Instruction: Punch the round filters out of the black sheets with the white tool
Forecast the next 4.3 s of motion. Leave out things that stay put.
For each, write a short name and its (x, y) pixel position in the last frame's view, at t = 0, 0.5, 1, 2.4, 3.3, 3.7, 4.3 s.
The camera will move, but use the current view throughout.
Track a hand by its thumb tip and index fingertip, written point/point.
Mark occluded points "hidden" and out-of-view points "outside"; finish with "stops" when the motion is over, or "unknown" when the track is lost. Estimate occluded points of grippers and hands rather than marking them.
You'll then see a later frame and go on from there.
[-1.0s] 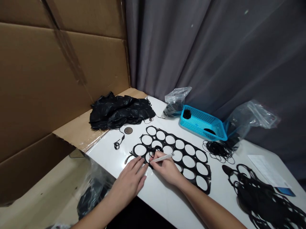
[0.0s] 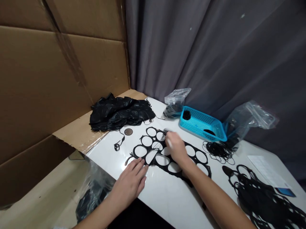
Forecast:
white pen-shaped tool: (168, 131) (154, 148) (150, 156) (275, 138) (272, 132) (274, 130) (228, 117)
bunch of round black filters: (151, 151) (146, 148) (144, 149) (240, 132) (232, 129) (229, 126) (214, 126)
left hand: (144, 176)/(149, 168) (139, 174)/(144, 165) (139, 174)/(144, 164) (234, 120)/(225, 107) (227, 121)/(219, 110) (224, 123)/(216, 111) (209, 93)/(203, 85)
right hand: (168, 141)/(165, 144) (143, 153)/(148, 156) (142, 158)/(145, 163) (266, 144)/(257, 146) (257, 133)/(255, 134) (265, 127)/(259, 128) (218, 120)/(221, 122)

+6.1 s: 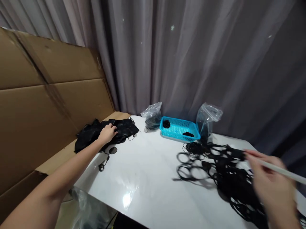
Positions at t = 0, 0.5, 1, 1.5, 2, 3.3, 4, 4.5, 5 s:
white pen-shaped tool: (277, 169) (231, 160) (192, 153) (201, 137) (234, 131) (198, 157) (182, 155) (181, 196) (212, 184)
black sheet with round mesh filters: (109, 130) (109, 131) (128, 128) (168, 155) (172, 146) (151, 160) (150, 159) (155, 156) (153, 154)
left hand: (119, 131)/(117, 127) (114, 118)/(112, 116) (140, 109)/(133, 113) (171, 144)/(168, 134) (156, 164)/(154, 162) (165, 170)/(166, 168) (143, 141)/(143, 138) (134, 166)/(135, 165) (144, 164)/(145, 164)

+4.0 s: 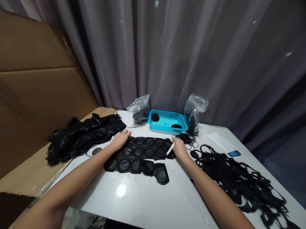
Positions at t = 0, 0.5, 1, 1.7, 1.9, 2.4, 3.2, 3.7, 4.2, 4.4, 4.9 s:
white pen-shaped tool: (170, 149) (170, 191) (199, 175) (191, 163) (187, 164) (187, 165) (196, 150) (181, 150) (180, 152) (178, 160) (180, 139)
left hand: (131, 139)/(131, 135) (121, 168)/(123, 166) (131, 164)/(133, 163) (165, 184)/(175, 171) (166, 185)/(175, 172) (165, 184)/(175, 173) (166, 185)/(175, 173) (167, 172)/(171, 159) (168, 171)/(171, 157) (167, 171)/(171, 158) (168, 158)/(169, 146)
right hand: (174, 144)/(172, 144) (166, 178)/(163, 178) (193, 161)/(195, 166) (178, 163)/(180, 166) (178, 166)/(180, 170) (177, 167)/(180, 170) (190, 148)/(189, 151) (174, 153)/(176, 155) (173, 154)/(173, 157) (178, 154)/(174, 155) (173, 141)/(171, 143)

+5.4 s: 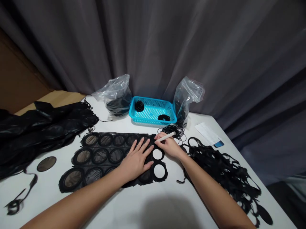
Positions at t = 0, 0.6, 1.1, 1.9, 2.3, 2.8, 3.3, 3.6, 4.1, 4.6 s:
white pen-shaped tool: (165, 137) (182, 128) (152, 137) (150, 138) (152, 138) (155, 153) (154, 152) (154, 153) (178, 143) (158, 172)
left hand: (152, 162)/(154, 146) (153, 163)/(154, 147) (139, 164)/(142, 150) unknown
right hand: (156, 141)/(159, 144) (175, 127)/(172, 128) (144, 143)/(145, 145) (144, 143)/(146, 145) (151, 138)/(148, 140) (145, 156)/(144, 159) (145, 159)/(146, 162) (145, 159)/(146, 163) (167, 142)/(166, 144) (146, 179)/(150, 184)

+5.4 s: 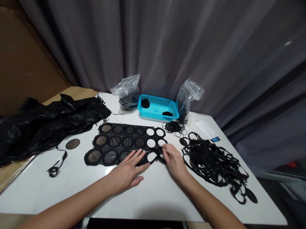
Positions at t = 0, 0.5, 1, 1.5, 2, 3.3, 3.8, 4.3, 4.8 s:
white pen-shaped tool: (167, 150) (152, 152) (148, 155) (139, 178) (157, 137) (167, 128) (148, 127) (147, 127) (157, 123)
bunch of round black filters: (159, 151) hidden hidden hidden (145, 139) (154, 132) (151, 129) (149, 126) (147, 124)
left hand: (141, 176)/(151, 165) (131, 179)/(138, 166) (129, 180)/(136, 168) (128, 179)/(137, 167) (132, 165)/(137, 155) (131, 164)/(138, 151) (135, 145)/(139, 136) stops
right hand: (164, 151)/(161, 152) (143, 155)/(142, 159) (139, 162)/(141, 165) (139, 166)/(134, 169) (150, 138)/(149, 141) (157, 130)/(156, 133) (140, 130)/(140, 132) (140, 132)/(142, 134) (151, 124)/(149, 126)

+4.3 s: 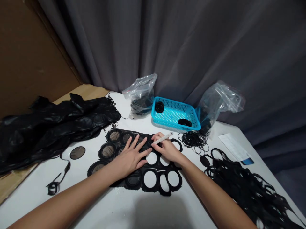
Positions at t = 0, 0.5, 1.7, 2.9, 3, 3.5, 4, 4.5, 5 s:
white pen-shaped tool: (163, 139) (174, 135) (147, 137) (133, 135) (133, 136) (136, 135) (122, 131) (118, 134) (117, 137)
left hand: (146, 161)/(152, 150) (146, 160)/(152, 150) (133, 164)/(137, 149) (122, 163)/(125, 148) (122, 163)/(125, 148) (122, 163)/(125, 148) (113, 159)/(112, 145) stops
right hand: (153, 143)/(156, 147) (167, 135)/(164, 137) (139, 143)/(140, 145) (125, 143)/(125, 145) (125, 143)/(125, 144) (132, 136)/(130, 139) (116, 134)/(115, 138) (110, 142)/(111, 144) (108, 144)/(109, 146)

